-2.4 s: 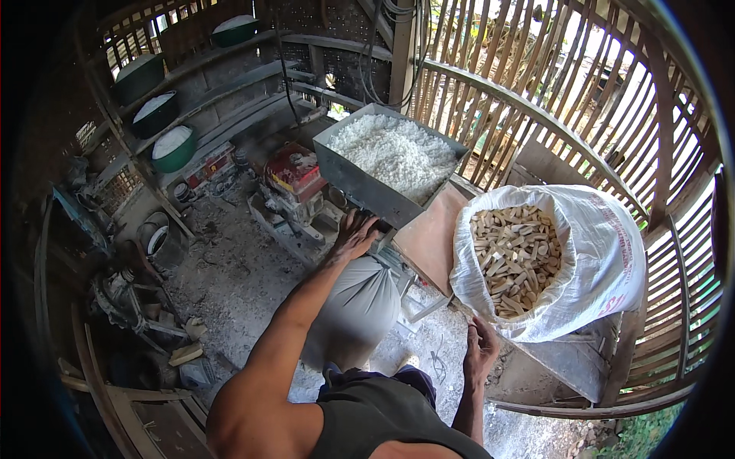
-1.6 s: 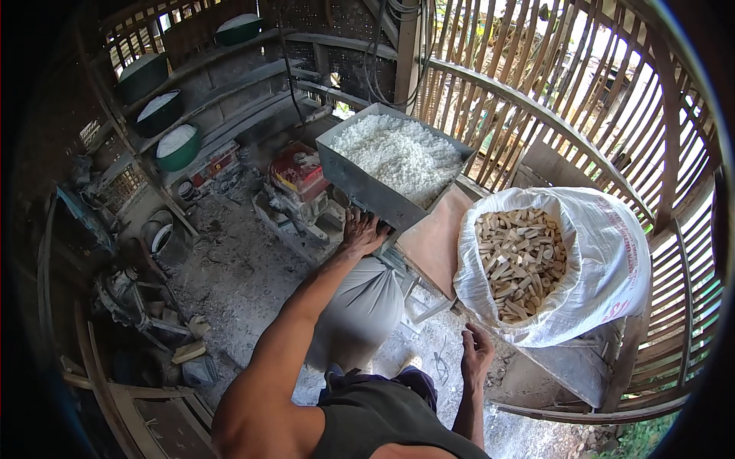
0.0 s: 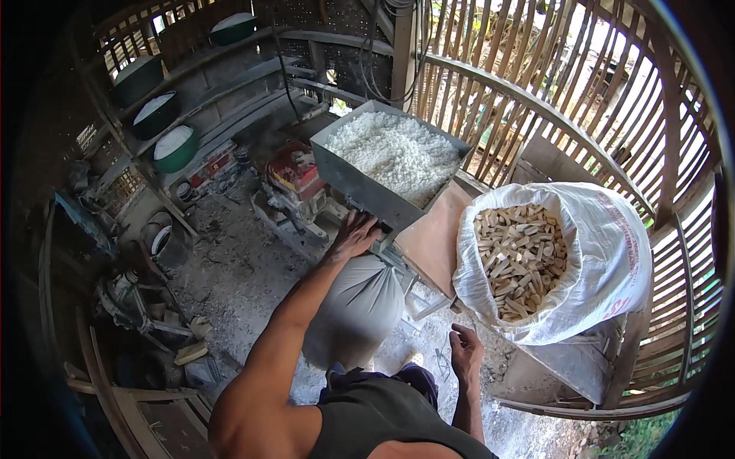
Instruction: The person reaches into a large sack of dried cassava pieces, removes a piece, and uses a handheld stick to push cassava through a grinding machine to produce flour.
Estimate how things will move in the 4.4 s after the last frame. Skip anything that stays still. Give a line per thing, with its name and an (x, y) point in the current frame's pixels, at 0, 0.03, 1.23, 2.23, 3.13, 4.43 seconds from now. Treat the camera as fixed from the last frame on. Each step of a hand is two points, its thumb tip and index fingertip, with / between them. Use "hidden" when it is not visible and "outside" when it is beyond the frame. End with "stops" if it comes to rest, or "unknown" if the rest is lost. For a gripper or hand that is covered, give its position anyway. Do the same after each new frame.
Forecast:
left hand: (377, 234)/(376, 219) (376, 236)/(376, 222) (422, 258)/(425, 245) (370, 212)/(361, 196) (354, 168)/(325, 133) (356, 169)/(323, 128)
right hand: (454, 337)/(455, 328) (451, 336)/(453, 328) (417, 260)/(413, 229) (394, 126)/(392, 131) (347, 148)/(350, 147) (363, 132)/(358, 135)

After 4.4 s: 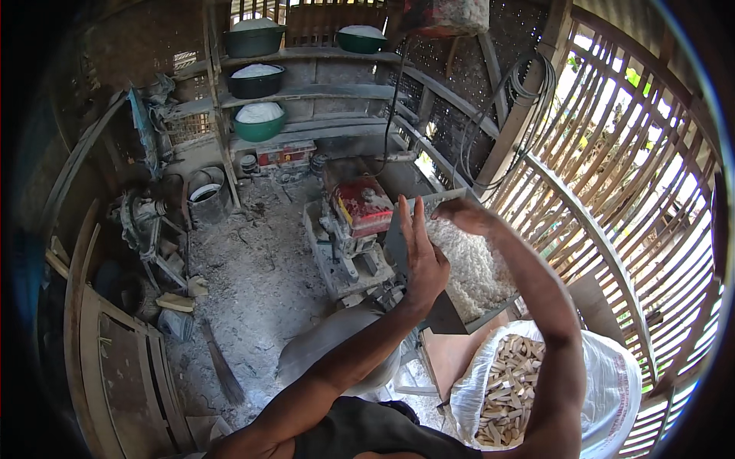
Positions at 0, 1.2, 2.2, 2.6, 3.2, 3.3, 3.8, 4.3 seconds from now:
left hand: (425, 249)/(416, 198) (427, 242)/(434, 202) (426, 238)/(440, 207) (432, 236)/(446, 212) (458, 226)/(447, 212) (460, 215)/(452, 187) (474, 235)/(465, 184) (477, 230)/(465, 179)
right hand: (445, 209)/(438, 209) (486, 230)/(488, 252) (480, 300)/(455, 305) (486, 293)/(467, 300) (488, 258)/(484, 250) (487, 264)/(482, 248) (506, 257)/(520, 223) (503, 258)/(516, 223)

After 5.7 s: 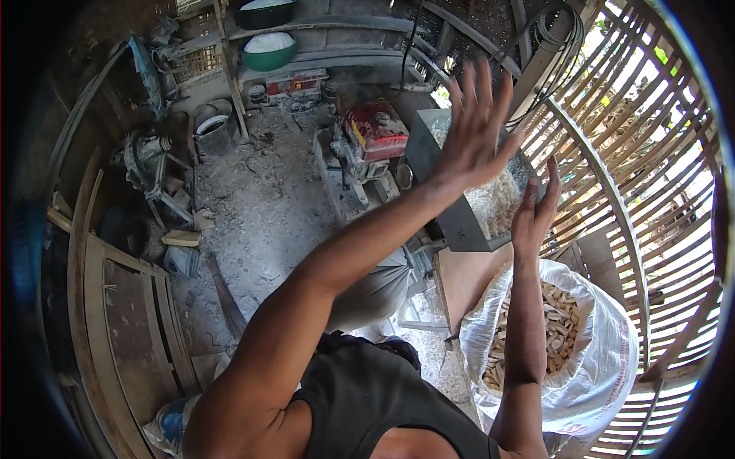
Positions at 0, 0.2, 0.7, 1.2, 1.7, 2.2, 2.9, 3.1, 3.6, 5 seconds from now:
left hand: (524, 153)/(503, 91) (501, 162)/(499, 120) (511, 160)/(496, 112) (495, 161)/(487, 124) (486, 167)/(483, 127) (487, 167)/(482, 127) (486, 169)/(481, 128) (484, 169)/(481, 127) (485, 161)/(482, 119) (503, 159)/(498, 114)
right hand: (535, 180)/(551, 162) (522, 176)/(525, 168) (542, 171)/(554, 147) (527, 181)/(534, 160) (519, 178)/(522, 156) (527, 179)/(536, 151) (533, 184)/(541, 154) (513, 185)/(527, 156) (514, 174)/(536, 149) (534, 190)/(542, 163)

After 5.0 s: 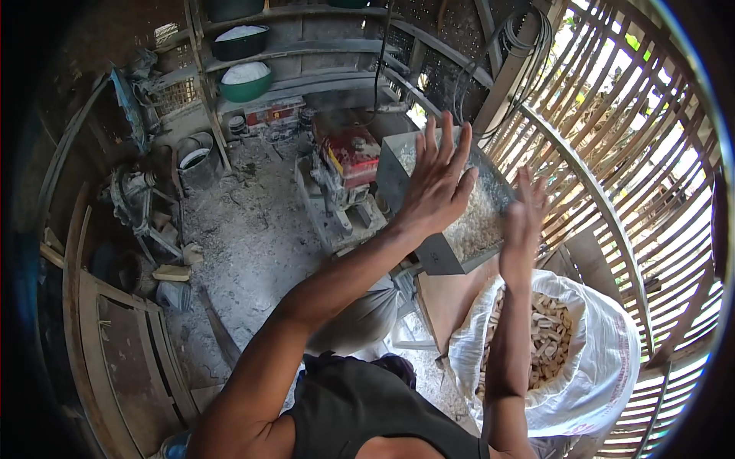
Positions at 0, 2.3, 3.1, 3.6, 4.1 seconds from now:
right hand: (508, 204)/(515, 174) (444, 225)/(467, 193) (445, 223)/(466, 192) (451, 226)/(473, 196) (493, 204)/(512, 166)

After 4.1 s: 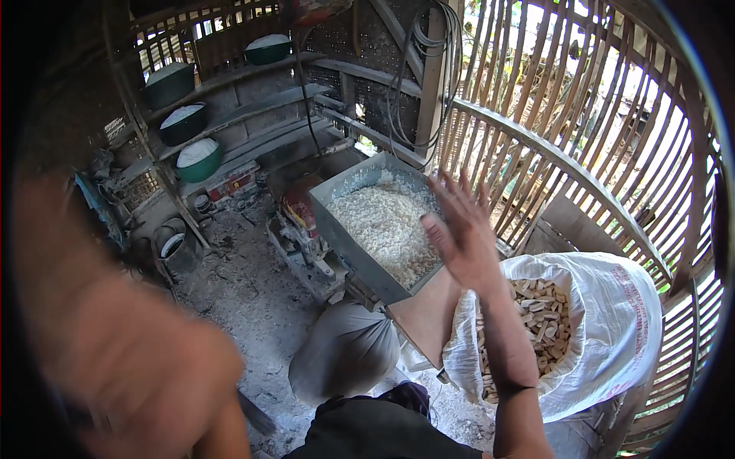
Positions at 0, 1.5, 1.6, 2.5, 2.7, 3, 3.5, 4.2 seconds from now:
right hand: (420, 223)/(435, 176) (433, 210)/(432, 196) stops

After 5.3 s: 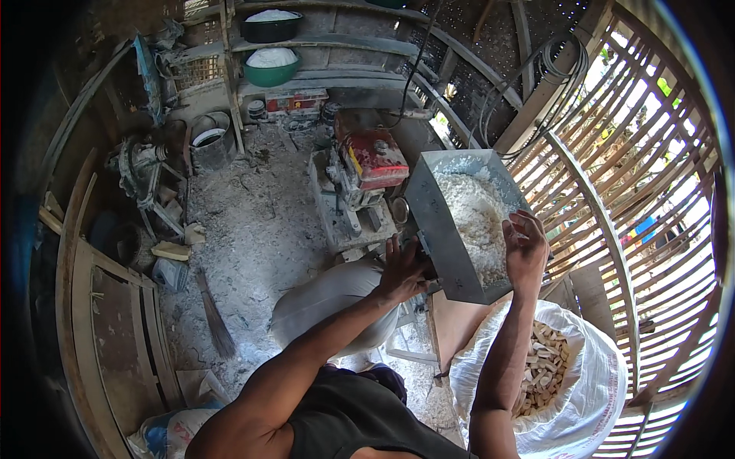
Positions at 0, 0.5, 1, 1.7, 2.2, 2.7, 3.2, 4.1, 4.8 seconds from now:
small pale cassava piece: (512, 227) (509, 225) (504, 222) (506, 225) (508, 235) (496, 227) (494, 225) (501, 230) hidden
left hand: (425, 284)/(435, 257) (430, 282)/(426, 252) (425, 282)/(425, 264) (424, 275)/(424, 246) (416, 266)/(410, 247) (416, 264)/(402, 242) (408, 264)/(395, 241) (415, 261)/(406, 241) (479, 225)/(473, 223)
right hand: (508, 224)/(514, 215) (505, 225)/(512, 216) (502, 226)/(510, 218) (498, 226)/(507, 217) (497, 229)/(504, 220) (491, 226)/(497, 217) (487, 224)/(496, 214) (496, 227)/(502, 218) (493, 231)/(491, 226)

